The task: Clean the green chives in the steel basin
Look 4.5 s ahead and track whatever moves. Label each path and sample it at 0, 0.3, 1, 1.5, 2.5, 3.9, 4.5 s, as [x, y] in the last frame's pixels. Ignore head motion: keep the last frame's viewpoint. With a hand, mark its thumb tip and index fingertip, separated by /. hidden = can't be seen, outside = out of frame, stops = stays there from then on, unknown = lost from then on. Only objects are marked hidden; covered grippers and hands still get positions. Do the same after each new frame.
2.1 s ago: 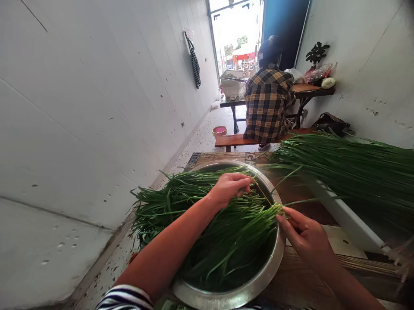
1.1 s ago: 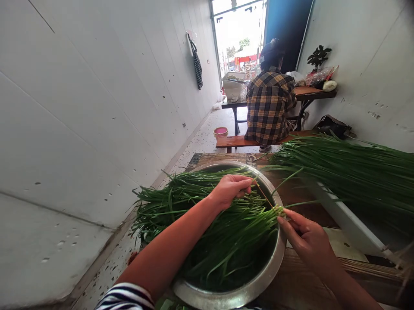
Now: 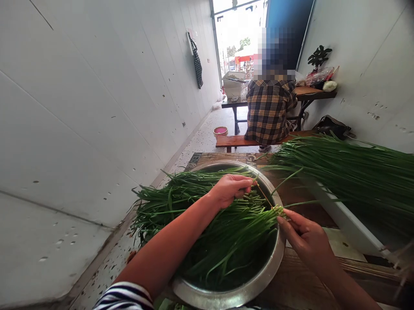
left hand: [257, 182]/[257, 185] [257, 183]/[257, 186] [274, 210]/[274, 216] [248, 232]/[244, 236] [258, 186]/[259, 188] [258, 182]/[258, 186] [266, 193]/[266, 197]

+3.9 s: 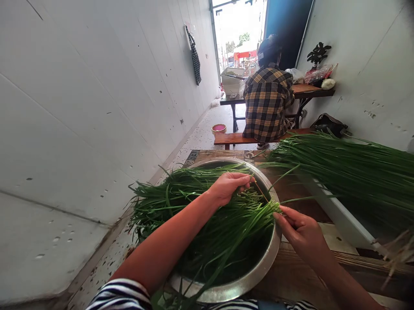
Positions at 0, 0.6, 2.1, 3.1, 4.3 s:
left hand: [255, 178]/[255, 182] [262, 189]/[262, 193] [246, 182]/[250, 180] [249, 183]/[252, 179] [255, 194]/[262, 194]

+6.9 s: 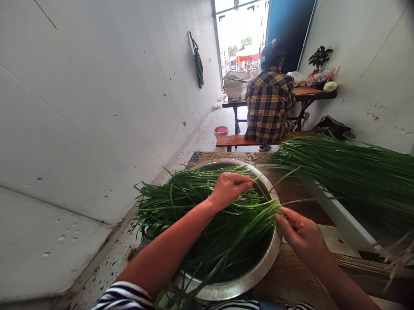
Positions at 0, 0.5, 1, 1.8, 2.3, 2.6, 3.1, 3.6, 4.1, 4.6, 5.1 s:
bunch of green chives on a skewer: [246, 233] [248, 224] [243, 234] [240, 232] [241, 232] [242, 232] [241, 231] [242, 232] [242, 231] stops
single green chive stalk: hidden hidden hidden hidden [248, 180] [249, 180] [250, 180] [250, 181] [260, 202] hidden hidden
left hand: [252, 184]/[254, 182] [249, 209]/[254, 205] [230, 212]/[239, 207] [238, 189]/[237, 191] [254, 180]/[253, 180] [254, 180]/[254, 179] [255, 180]/[254, 178] [255, 181]/[254, 178] [266, 200]/[269, 199] [228, 235]/[215, 241] [234, 192]/[237, 194]
right hand: [275, 216]/[265, 210] [283, 210]/[279, 206] [277, 213]/[269, 206] [277, 214]/[269, 204] [277, 215]/[267, 205] [276, 215]/[266, 207] [276, 214]/[267, 207] [277, 215]/[266, 208] [275, 214]/[266, 205] [278, 210]/[272, 206] [278, 212]/[270, 205]

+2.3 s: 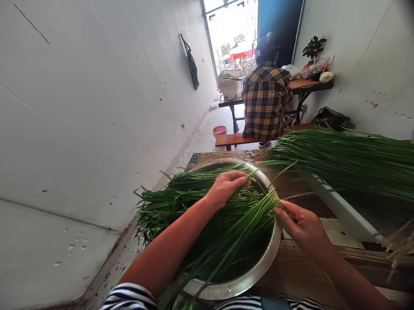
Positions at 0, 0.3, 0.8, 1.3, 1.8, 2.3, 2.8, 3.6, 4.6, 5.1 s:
single green chive stalk: [245, 178] [245, 178] [246, 178] [247, 179] [257, 199] hidden hidden hidden hidden hidden
left hand: [250, 178]/[250, 178] [250, 178]/[251, 177] [251, 178]/[250, 176] [252, 178]/[251, 175] [263, 197]/[266, 196] [227, 234]/[215, 241] [233, 191]/[236, 193] [249, 178]/[252, 176] stops

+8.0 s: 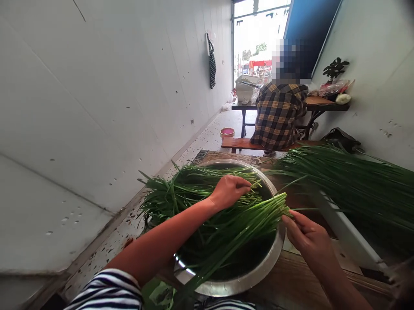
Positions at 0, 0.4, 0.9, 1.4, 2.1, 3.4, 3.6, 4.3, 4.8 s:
single green chive stalk: [250, 187] [251, 181] [257, 182] [258, 182] [259, 182] hidden hidden hidden hidden
left hand: [250, 186]/[253, 186] [256, 182]/[255, 179] [260, 185]/[259, 182] [260, 184]/[260, 180] [259, 184]/[261, 181] [250, 198]/[256, 201] [252, 185]/[255, 183] [261, 184]/[261, 181] [262, 183]/[263, 182]
right hand: [281, 216]/[274, 213] [282, 217]/[272, 213] [282, 217]/[270, 210] [282, 218]/[270, 211] [282, 218]/[271, 212] [283, 225]/[276, 221] [283, 220]/[276, 219] stops

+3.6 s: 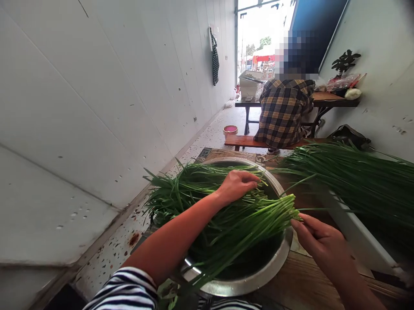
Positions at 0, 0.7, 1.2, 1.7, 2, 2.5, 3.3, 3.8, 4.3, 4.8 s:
left hand: [258, 184]/[261, 182] [268, 183]/[268, 181] [269, 182]/[270, 181] [268, 182]/[270, 181] [268, 183]/[270, 182] [266, 182]/[271, 182] [221, 243]/[216, 254] [229, 179]/[219, 179] [239, 192]/[240, 192] [247, 178]/[248, 183]
right hand: [291, 221]/[283, 219] [291, 221]/[282, 220] [292, 221]/[282, 219] [290, 221]/[281, 217] [291, 222]/[281, 218] [292, 221]/[280, 217] [296, 216]/[290, 211] [295, 217]/[287, 213] stops

